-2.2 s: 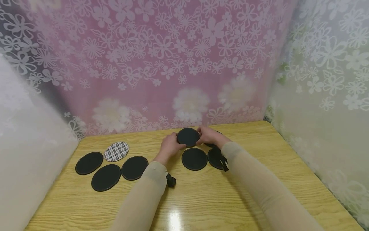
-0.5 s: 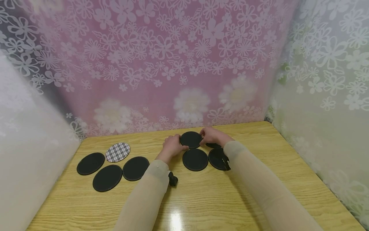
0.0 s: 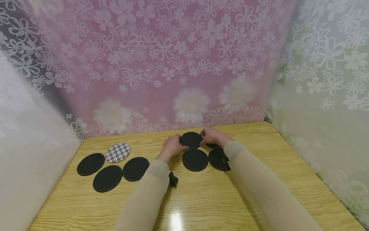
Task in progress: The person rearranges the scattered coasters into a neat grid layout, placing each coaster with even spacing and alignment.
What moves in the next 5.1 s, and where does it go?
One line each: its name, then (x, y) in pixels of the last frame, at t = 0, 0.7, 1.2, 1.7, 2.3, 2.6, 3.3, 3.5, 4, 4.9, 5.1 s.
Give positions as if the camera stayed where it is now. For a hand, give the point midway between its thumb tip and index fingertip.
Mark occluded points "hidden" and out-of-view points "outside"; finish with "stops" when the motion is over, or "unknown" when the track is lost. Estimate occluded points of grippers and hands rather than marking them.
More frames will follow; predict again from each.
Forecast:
left hand: (189, 143) (189, 141) (182, 145) (165, 152) (147, 161) (142, 164) (137, 168) (137, 169) (135, 172) stops
right hand: (204, 143) (204, 138) (198, 138) (183, 148) (168, 158) (161, 161) (153, 164) (152, 165) (151, 167) stops

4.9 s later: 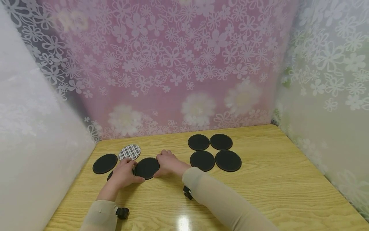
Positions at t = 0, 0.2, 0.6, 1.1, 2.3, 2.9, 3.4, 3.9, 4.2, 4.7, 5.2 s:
round black coaster: (146, 168) (146, 168) (146, 168) (146, 166) (165, 156) (173, 156) (174, 159) (175, 160) stops
left hand: (145, 172) (145, 172) (146, 172) (146, 170) (163, 160) (172, 159) (173, 161) stops
right hand: (160, 168) (160, 168) (160, 168) (160, 166) (176, 157) (185, 156) (186, 158) (187, 160) (188, 160) stops

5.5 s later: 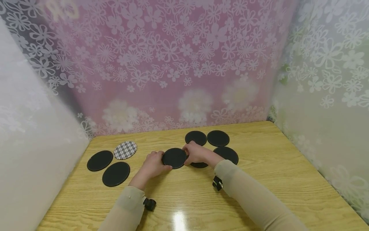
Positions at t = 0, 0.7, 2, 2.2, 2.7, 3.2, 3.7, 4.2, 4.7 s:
left hand: (172, 161) (172, 160) (172, 160) (172, 160) (170, 158) (158, 153) (141, 151) (130, 150) (128, 153)
right hand: (187, 158) (187, 157) (187, 156) (187, 156) (187, 156) (179, 146) (165, 145) (157, 147) (152, 151)

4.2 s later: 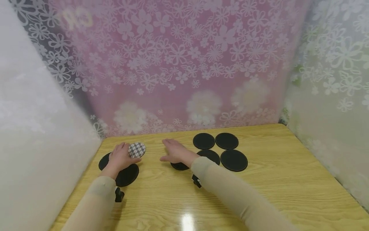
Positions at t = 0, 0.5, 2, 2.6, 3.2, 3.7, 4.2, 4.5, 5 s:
round plaid coaster: (135, 151) (136, 151) (149, 155) (150, 155) (150, 150) (158, 145) (167, 140) (172, 139) (178, 138)
left hand: (139, 151) (138, 154) (147, 159) (149, 159) (150, 155) (157, 149) (166, 144) (170, 143) (177, 141)
right hand: (165, 149) (160, 153) (162, 158) (162, 156) (163, 150) (168, 145) (176, 140) (180, 139) (188, 138)

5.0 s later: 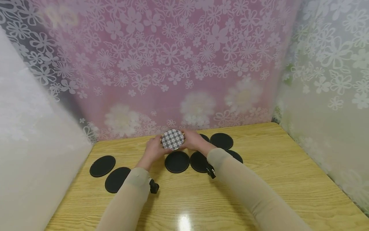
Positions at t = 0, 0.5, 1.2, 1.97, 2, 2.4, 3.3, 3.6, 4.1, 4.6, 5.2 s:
left hand: (171, 143) (173, 143) (174, 144) (175, 144) (175, 144) (175, 145) (173, 143) (169, 145) (160, 149) (149, 157) (135, 168)
right hand: (182, 139) (184, 141) (188, 146) (188, 143) (188, 143) (189, 144) (190, 141) (187, 139) (177, 146) (165, 155) (153, 166)

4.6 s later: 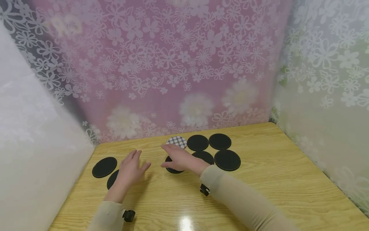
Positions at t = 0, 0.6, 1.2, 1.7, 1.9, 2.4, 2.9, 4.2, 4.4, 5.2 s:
round black coaster: (116, 179) (116, 179) (116, 179) (116, 179) (116, 179) (116, 179) (116, 179) (122, 180) (123, 179) (127, 174)
left hand: (149, 157) (135, 168) (122, 173) (118, 180) (117, 183) (116, 188) (118, 186) (120, 186) (121, 184) (126, 178)
right hand: (165, 155) (153, 166) (145, 177) (138, 181) (137, 182) (136, 183) (136, 184) (137, 179) (138, 179) (141, 173)

